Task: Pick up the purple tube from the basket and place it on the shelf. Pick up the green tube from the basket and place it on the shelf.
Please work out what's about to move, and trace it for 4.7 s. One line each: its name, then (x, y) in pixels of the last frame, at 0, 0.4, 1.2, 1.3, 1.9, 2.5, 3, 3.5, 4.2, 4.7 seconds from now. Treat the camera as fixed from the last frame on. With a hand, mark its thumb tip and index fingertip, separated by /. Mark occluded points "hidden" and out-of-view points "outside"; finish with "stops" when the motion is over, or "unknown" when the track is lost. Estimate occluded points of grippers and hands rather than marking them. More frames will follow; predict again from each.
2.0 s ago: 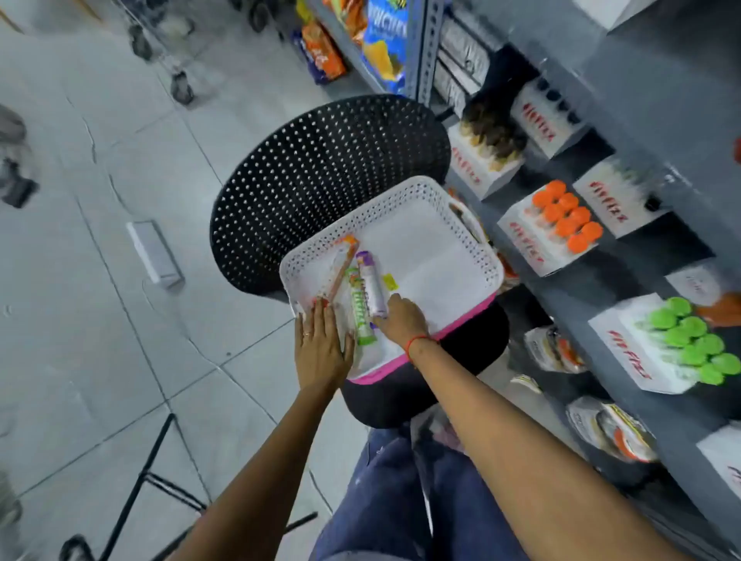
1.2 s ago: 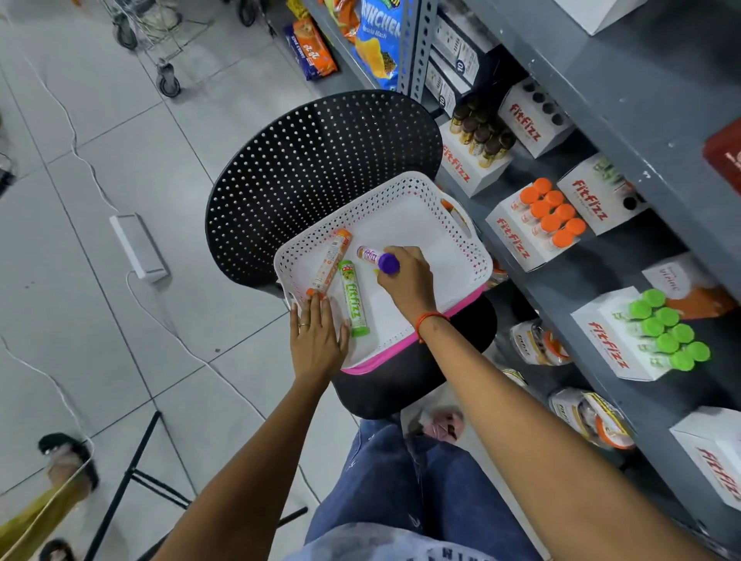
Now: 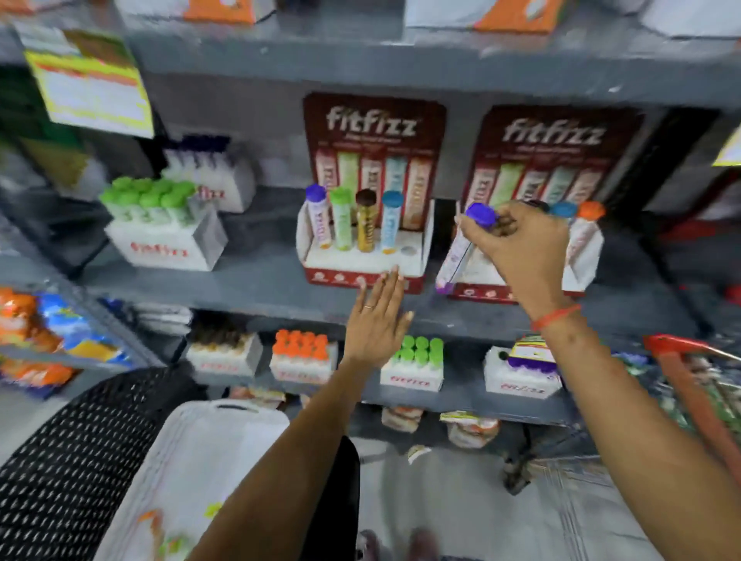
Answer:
purple-capped tube: (462, 249) (487, 217) (477, 228) stops
green-capped tube: (176, 547) (176, 547) (176, 547) (176, 547) (176, 547) (176, 547) (176, 547) outside (216, 496) (424, 325)
left hand: (406, 312)/(396, 279) (420, 327)/(416, 295) (422, 328)/(418, 295) (422, 328)/(419, 295) (421, 330)/(419, 298) (422, 331)/(419, 299) (263, 450)/(245, 427) outside (196, 556)/(157, 548) (363, 351)/(344, 321)
right hand: (465, 211)/(484, 229) (488, 182)/(512, 196) (473, 203)/(501, 213) (475, 203)/(500, 210) (481, 212)/(483, 185) (469, 214)/(487, 181) (253, 411)/(255, 381) outside/(222, 557) (244, 492)/(264, 492) (434, 322)/(447, 320)

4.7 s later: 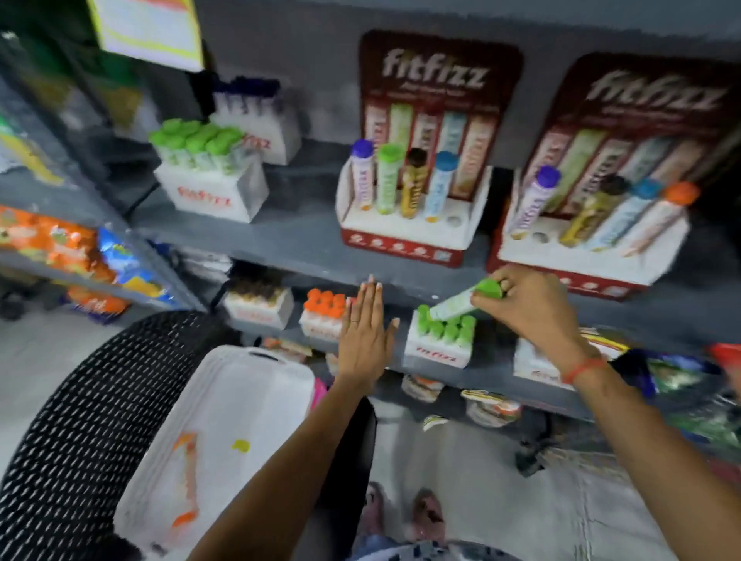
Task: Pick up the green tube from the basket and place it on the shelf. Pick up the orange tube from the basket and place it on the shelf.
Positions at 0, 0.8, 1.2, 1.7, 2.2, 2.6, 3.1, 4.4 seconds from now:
green-capped tube: (463, 302) (568, 202) (561, 199) (563, 202) (556, 209) (554, 211) (555, 210) hidden
left hand: (393, 320)/(377, 287) (470, 311)/(469, 276) (472, 311)/(470, 275) (473, 311)/(470, 275) (474, 311)/(471, 274) (473, 312)/(471, 274) (472, 312)/(469, 275) (163, 538)/(142, 527)
right hand: (473, 299)/(487, 299) (573, 166)/(601, 164) (573, 156)/(600, 167) (581, 156)/(610, 163) (573, 184)/(580, 167) (584, 191)/(566, 161) (589, 198)/(569, 167) (192, 493)/(169, 501)

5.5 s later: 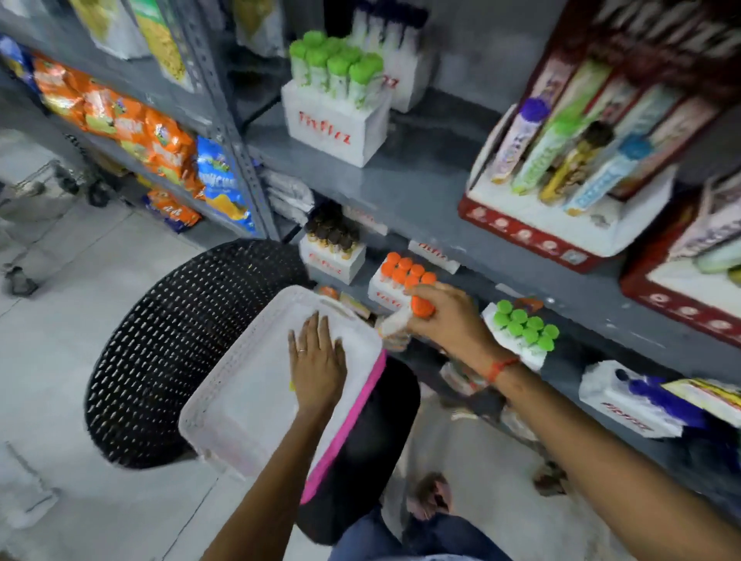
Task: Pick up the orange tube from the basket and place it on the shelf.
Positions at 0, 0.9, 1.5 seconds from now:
orange-capped tube: (404, 317) (658, 177) (646, 187)
left hand: (336, 342)/(321, 323) (497, 253)/(453, 221) (497, 253)/(455, 221)
right hand: (410, 322)/(404, 294) (674, 150)/(679, 137) (669, 171)/(653, 143)

